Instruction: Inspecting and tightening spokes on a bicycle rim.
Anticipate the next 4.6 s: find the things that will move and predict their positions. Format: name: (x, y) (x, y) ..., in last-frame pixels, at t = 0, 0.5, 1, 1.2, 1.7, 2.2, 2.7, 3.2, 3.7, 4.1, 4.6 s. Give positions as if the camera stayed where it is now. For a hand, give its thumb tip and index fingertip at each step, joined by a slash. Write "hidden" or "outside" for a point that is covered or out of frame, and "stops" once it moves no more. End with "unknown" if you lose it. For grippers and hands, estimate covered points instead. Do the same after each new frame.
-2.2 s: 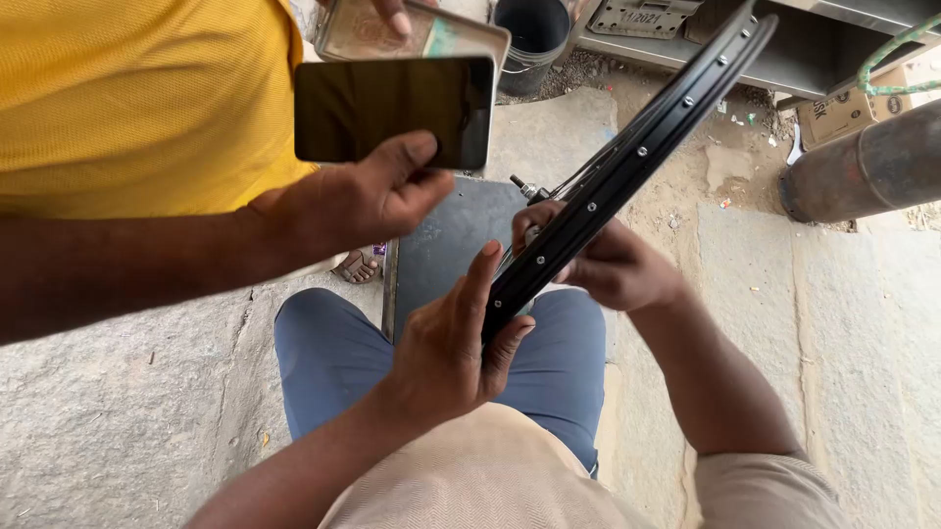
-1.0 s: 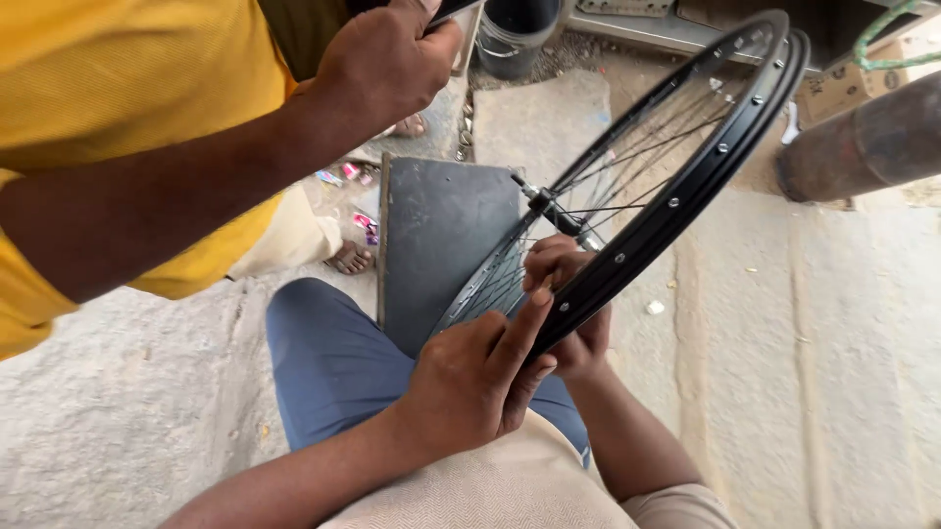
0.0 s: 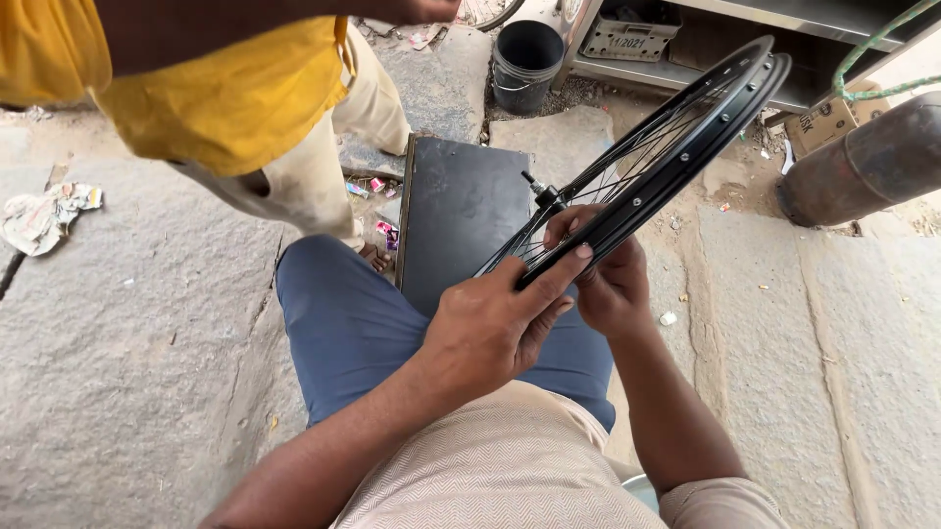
black spoked bicycle wheel: (581, 213) (578, 221) (574, 191) (575, 185) (601, 217) (595, 206) (586, 168) (582, 138) (565, 133) (579, 113) (593, 120)
small metal spoke wrench: hidden hidden (550, 223) (562, 222) (603, 251) (593, 226) (584, 199) (574, 171) (587, 180) (578, 170) (567, 156)
left hand: (568, 303)/(587, 250) (558, 316)/(575, 264) (556, 296)/(567, 241) (562, 292)/(582, 236) (589, 326)/(619, 276) (588, 295)/(613, 239) (577, 236)/(593, 175) (572, 243)/(530, 145) (560, 237)/(527, 136) (565, 205)/(528, 104) (577, 208)/(530, 111)
right hand: (571, 261)/(572, 233) (556, 264)/(543, 217) (540, 218)/(553, 176) (518, 240)/(519, 202) (597, 291)/(591, 264) (594, 266)/(578, 226) (574, 198)/(567, 174) (633, 178)/(588, 145) (542, 208)/(542, 193) (571, 189)/(546, 156) (542, 174)/(551, 108)

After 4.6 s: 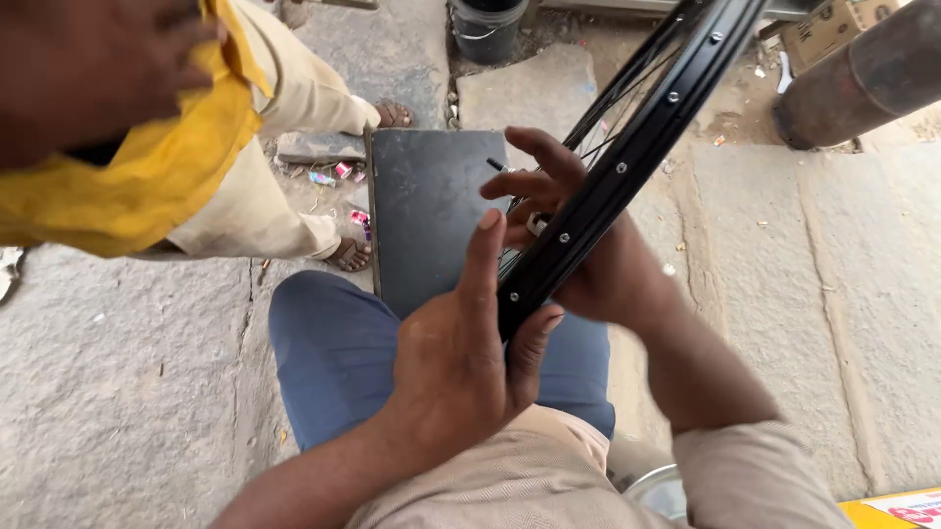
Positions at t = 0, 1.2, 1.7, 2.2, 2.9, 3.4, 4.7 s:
black spoked bicycle wheel: (566, 188) (533, 181) (522, 180) (520, 214) (514, 209) (533, 200) (539, 180)
small metal spoke wrench: (538, 223) (520, 227) (520, 243) (523, 270) (533, 238) (555, 217) (536, 254)
left hand: (557, 312)/(478, 211) (527, 324)/(536, 255) (517, 340)/(470, 235) (514, 366)/(475, 267) (521, 340)/(436, 242) (565, 322)/(484, 236) (551, 339)/(484, 253)
right hand: (509, 248)/(510, 162) (569, 280)/(532, 260) (546, 310)/(508, 278) (555, 327)/(516, 295) (544, 289)/(527, 233) (518, 207)/(572, 220) (530, 275)/(544, 235)

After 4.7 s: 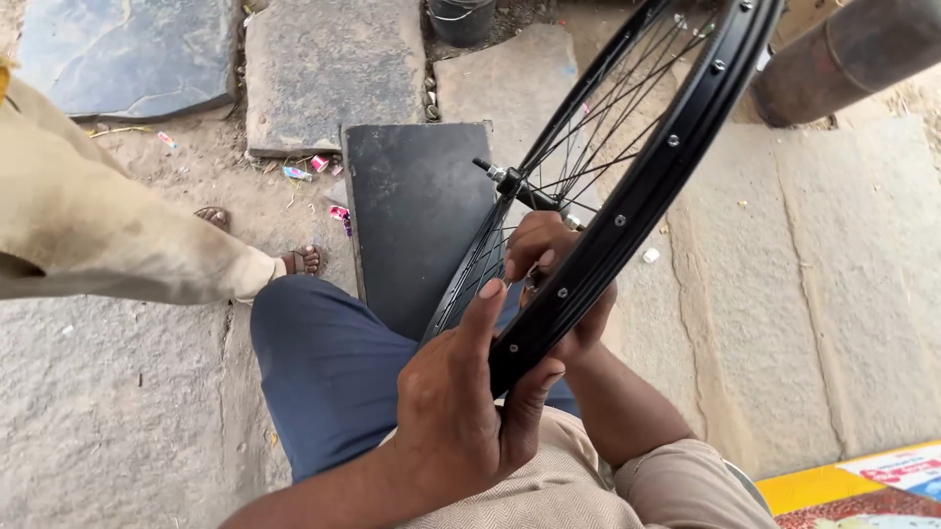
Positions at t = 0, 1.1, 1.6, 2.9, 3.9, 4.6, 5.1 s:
black spoked bicycle wheel: (537, 198) (517, 190) (513, 182) (535, 189) (515, 183) (486, 210) (490, 209)
small metal spoke wrench: (535, 275) hidden (525, 221) (482, 264) (480, 219) (484, 243) (487, 258)
left hand: (555, 367)/(483, 284) (468, 331)/(486, 266) (440, 321)/(467, 251) (499, 348)/(500, 283) (483, 307)/(481, 252) (468, 355)/(463, 301) (493, 361)/(489, 301)
right hand: (529, 297)/(543, 255) (474, 197)/(537, 155) (500, 241)/(538, 184) (458, 267)/(487, 239) (467, 230)/(503, 221) (438, 299)/(463, 269) (463, 266)/(458, 238)

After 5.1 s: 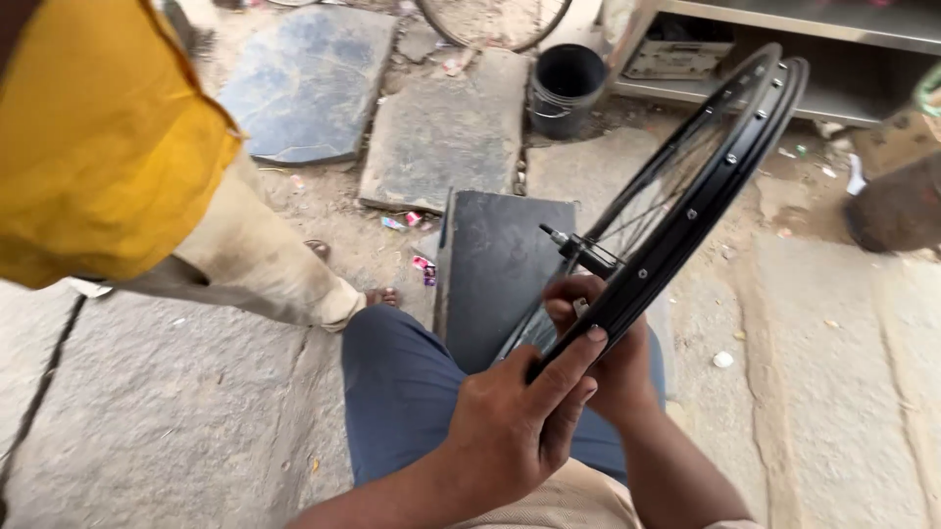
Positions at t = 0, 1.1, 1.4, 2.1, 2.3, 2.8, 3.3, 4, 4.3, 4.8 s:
black spoked bicycle wheel: (597, 262) (589, 278) (598, 280) (588, 278) (586, 269) (593, 267) (603, 267) (611, 276) (610, 270) (603, 287)
small metal spoke wrench: (581, 307) (575, 338) (573, 347) (576, 335) (578, 316) hidden hidden (574, 337) (579, 334) (588, 329)
left hand: (587, 387)/(595, 330) (578, 403)/(574, 343) (583, 418)/(533, 332) (574, 413)/(515, 326) (578, 394)/(516, 310) (585, 372)/(529, 292) (562, 366)/(512, 281) (584, 390)/(549, 300) (600, 382)/(555, 299) (582, 400)/(532, 307)
right hand: (560, 309)/(557, 287) (598, 368)/(570, 345) (589, 359)/(604, 338) (609, 373)/(571, 339) (628, 362)/(576, 335) (591, 333)/(579, 295) (602, 309)/(584, 281) (582, 369)/(597, 322) (596, 345)/(583, 325) (597, 360)/(574, 335)

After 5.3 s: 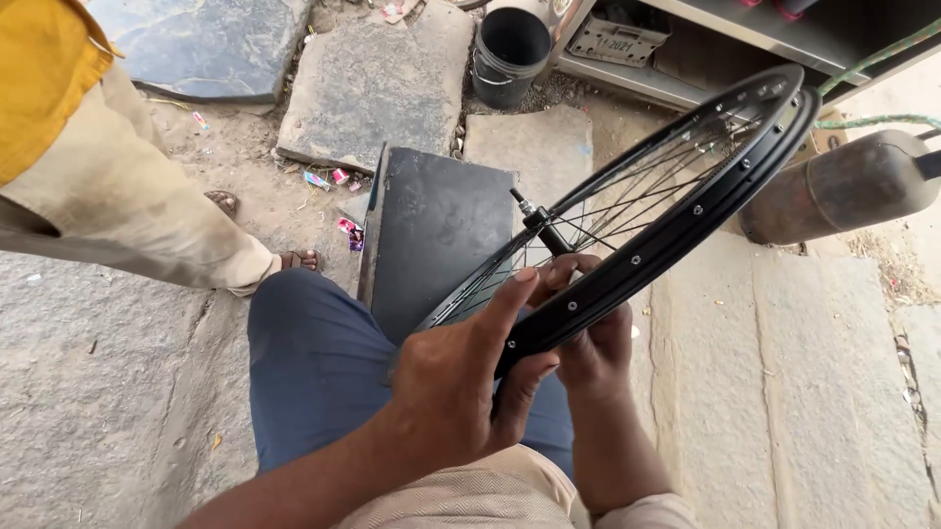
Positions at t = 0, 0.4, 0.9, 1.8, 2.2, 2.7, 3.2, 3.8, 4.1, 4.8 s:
black spoked bicycle wheel: (556, 238) (555, 228) (567, 242) (574, 241) (557, 240) (556, 236) (550, 227) (550, 245) (561, 232) (572, 222)
small metal spoke wrench: (575, 278) (563, 293) (548, 313) (588, 311) (575, 311) (571, 290) (568, 272) hidden hidden (570, 304)
left hand: (550, 358)/(516, 268) (556, 363)/(519, 282) (545, 385)/(512, 296) (552, 395)/(522, 300) (557, 392)/(526, 303) (559, 371)/(529, 284) (573, 344)/(543, 260) (476, 327)/(492, 284) (519, 334)/(541, 282) (582, 370)/(549, 292)
right hand: (557, 326)/(554, 288) (570, 326)/(554, 302) (599, 324)/(565, 292) (567, 356)/(564, 321) (577, 360)/(554, 287) (575, 329)/(551, 292) (552, 276)/(552, 265) (502, 314)/(479, 283) (542, 296)/(526, 246) (555, 320)/(568, 291)

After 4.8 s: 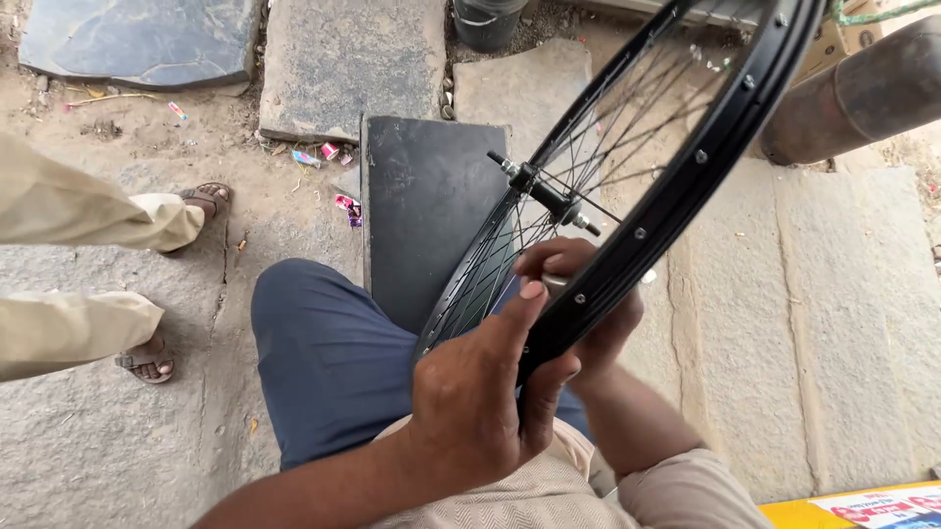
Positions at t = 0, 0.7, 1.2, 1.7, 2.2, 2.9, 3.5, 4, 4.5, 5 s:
black spoked bicycle wheel: (547, 195) (537, 247) (544, 230) (546, 213) (561, 212) (504, 213) (574, 184) (580, 165) (578, 172) (538, 174)
small metal spoke wrench: (556, 284) (535, 331) (588, 327) (591, 279) hidden hidden hidden (438, 195) (497, 211) (446, 251)
left hand: (570, 360)/(524, 284) (504, 417)/(466, 323) (546, 412)/(517, 316) (572, 376)/(530, 280) (499, 334)/(536, 300) (456, 312)/(462, 238) (488, 293)/(479, 239) (404, 273)/(391, 221) (473, 296)/(455, 238) (426, 317)/(418, 264)
right hand: (540, 304)/(553, 270) (554, 353)/(530, 354) (534, 345)/(558, 329) (583, 323)/(608, 271) (586, 259)/(599, 214) (523, 243)/(481, 209) (469, 258)/(484, 193) (446, 245)/(429, 161) (459, 250)/(483, 196) (465, 275)/(412, 241)

